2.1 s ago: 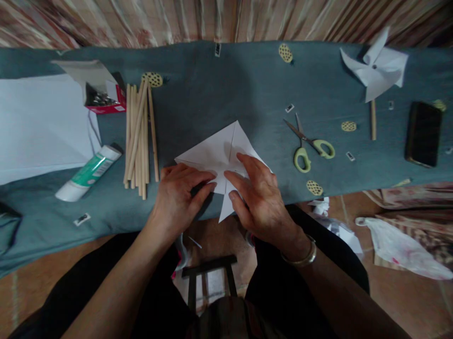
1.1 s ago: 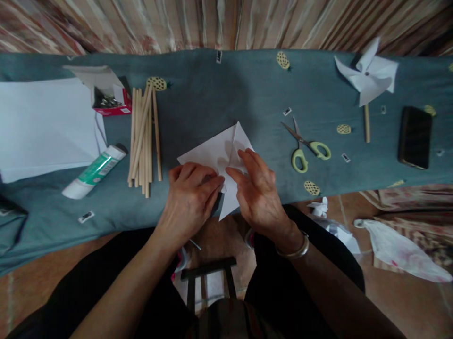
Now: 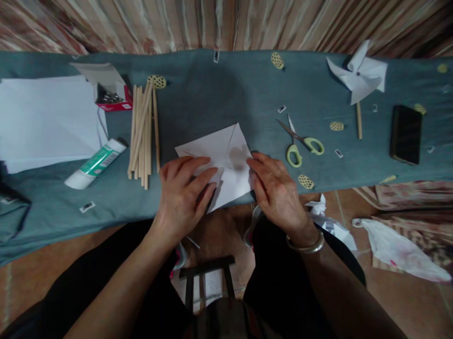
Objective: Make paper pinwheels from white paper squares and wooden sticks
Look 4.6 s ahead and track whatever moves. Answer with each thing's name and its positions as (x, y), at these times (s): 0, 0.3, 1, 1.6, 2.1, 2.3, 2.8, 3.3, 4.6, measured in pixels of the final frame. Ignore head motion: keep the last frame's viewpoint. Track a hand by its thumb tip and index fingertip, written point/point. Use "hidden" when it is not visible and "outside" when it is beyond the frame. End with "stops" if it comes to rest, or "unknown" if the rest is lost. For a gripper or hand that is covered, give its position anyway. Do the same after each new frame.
left hand: (215, 187)/(219, 175) (228, 203)/(233, 193) (225, 200)/(233, 195) (208, 199)/(216, 197) (217, 199)/(223, 193) (214, 200)/(219, 194) (218, 205)/(227, 189) (219, 204)/(227, 193) (220, 201)/(225, 195)
right hand: (255, 177)/(243, 161) (251, 183)/(238, 170) (239, 182)/(223, 172) (253, 188)/(237, 182) (240, 206)/(235, 185) (244, 200)/(239, 187) (236, 182)/(233, 182) (232, 177)/(229, 180) (228, 182)/(217, 179)

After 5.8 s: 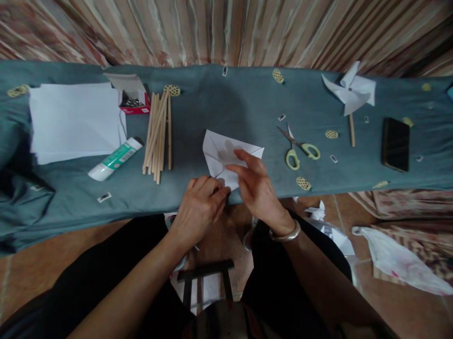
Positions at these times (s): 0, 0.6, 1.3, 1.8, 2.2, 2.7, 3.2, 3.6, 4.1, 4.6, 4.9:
left hand: (225, 195)/(229, 190) (205, 182)/(212, 178) (222, 200)/(226, 194) (220, 199)/(222, 195) (221, 203)/(223, 198) (221, 202)/(228, 191) (220, 203)/(225, 192) (221, 206)/(230, 193) (224, 212)/(226, 208) stops
right hand: (242, 177)/(227, 165) (258, 165)/(250, 158) (256, 184)/(239, 179) (247, 187)/(238, 181) (235, 182)/(233, 182) (235, 180)/(232, 183) (235, 181)/(232, 184) (238, 182)/(225, 175) (226, 195)/(216, 183) (227, 193)/(219, 178) (228, 191)/(219, 180)

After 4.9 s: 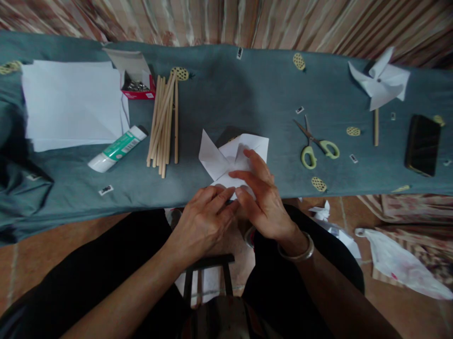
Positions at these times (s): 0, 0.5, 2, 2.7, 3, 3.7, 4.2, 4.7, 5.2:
left hand: (235, 211)/(237, 203) (235, 212)/(236, 205) (228, 201)/(238, 186) (230, 202)/(238, 190) (232, 200)/(240, 188) (230, 198)/(239, 176) (228, 202)/(239, 188) stops
right hand: (239, 190)/(230, 177) (237, 190)/(229, 174) (242, 176)/(238, 179) (242, 176)/(237, 176) (241, 179)/(240, 178) (244, 184)/(244, 186) (244, 177)/(244, 181) (244, 177)/(243, 178) (243, 183)/(227, 171)

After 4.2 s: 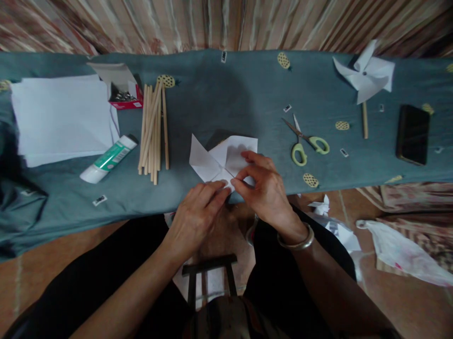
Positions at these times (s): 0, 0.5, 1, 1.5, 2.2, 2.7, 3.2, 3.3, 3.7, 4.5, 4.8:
left hand: (221, 205)/(230, 190) (223, 205)/(231, 191) (224, 205)/(232, 192) (223, 204)/(231, 193) (224, 203)/(231, 194) (208, 193)/(218, 185) (231, 205)/(234, 192) (233, 207)/(236, 197) (228, 205)/(232, 195) (226, 204)/(233, 189) (226, 206)/(232, 195)
right hand: (236, 179)/(236, 183) (236, 179)/(234, 180) (234, 185)/(218, 174) (228, 189)/(214, 173) (257, 158)/(251, 133) (262, 158)/(259, 148) (254, 180)/(255, 169) (253, 181)/(256, 169) (270, 178)/(255, 166) (238, 180)/(235, 181) (236, 181)/(233, 177)

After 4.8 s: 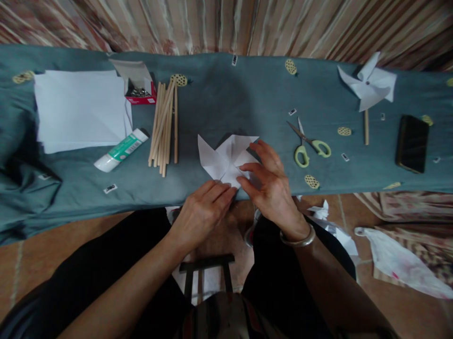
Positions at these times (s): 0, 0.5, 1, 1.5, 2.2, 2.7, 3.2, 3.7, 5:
white paper square with pinwheel cuts: (229, 165) (229, 165) (228, 165) (228, 165) (228, 166) (229, 165) (225, 167) (226, 170) (224, 176)
left hand: (230, 200)/(236, 191) (231, 201)/(236, 192) (231, 200)/(237, 192) (232, 199)/(237, 192) (230, 199)/(235, 192) (228, 198)/(231, 190) (209, 185)/(200, 163) (210, 185)/(197, 160) (231, 185)/(222, 171)
right hand: (241, 177)/(238, 173) (241, 179)/(232, 176) (241, 178)/(234, 178) (240, 178)/(232, 178) (236, 179)/(227, 176) (237, 178)/(226, 172) (240, 177)/(227, 170) (230, 196)/(227, 171) (230, 210)/(223, 181)

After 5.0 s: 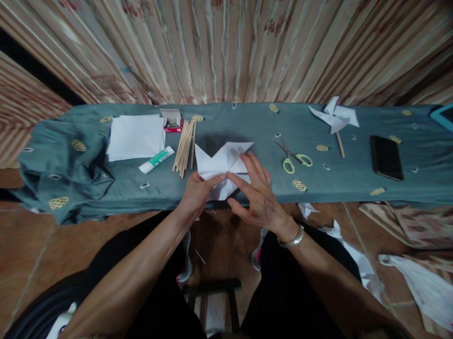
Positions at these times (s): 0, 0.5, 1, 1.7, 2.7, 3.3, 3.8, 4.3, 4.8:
white paper square with pinwheel cuts: (226, 171) (225, 173) (227, 174) (236, 173) (234, 175) (239, 187) (244, 197) (239, 196) (240, 195)
left hand: (230, 174)/(225, 169) (229, 176)/(225, 171) (229, 178)/(224, 171) (238, 179)/(235, 175) (236, 179)/(231, 175) (231, 186)/(239, 184) (231, 192)/(244, 177) (230, 190)/(234, 169) (230, 192)/(243, 173)
right hand: (231, 199)/(225, 175) (232, 194)/(226, 177) (234, 190)/(232, 171) (241, 175)/(243, 163) (250, 170)/(256, 150) (252, 188)/(250, 165) (247, 192)/(245, 188) (241, 192)/(238, 187) (242, 193)/(239, 191)

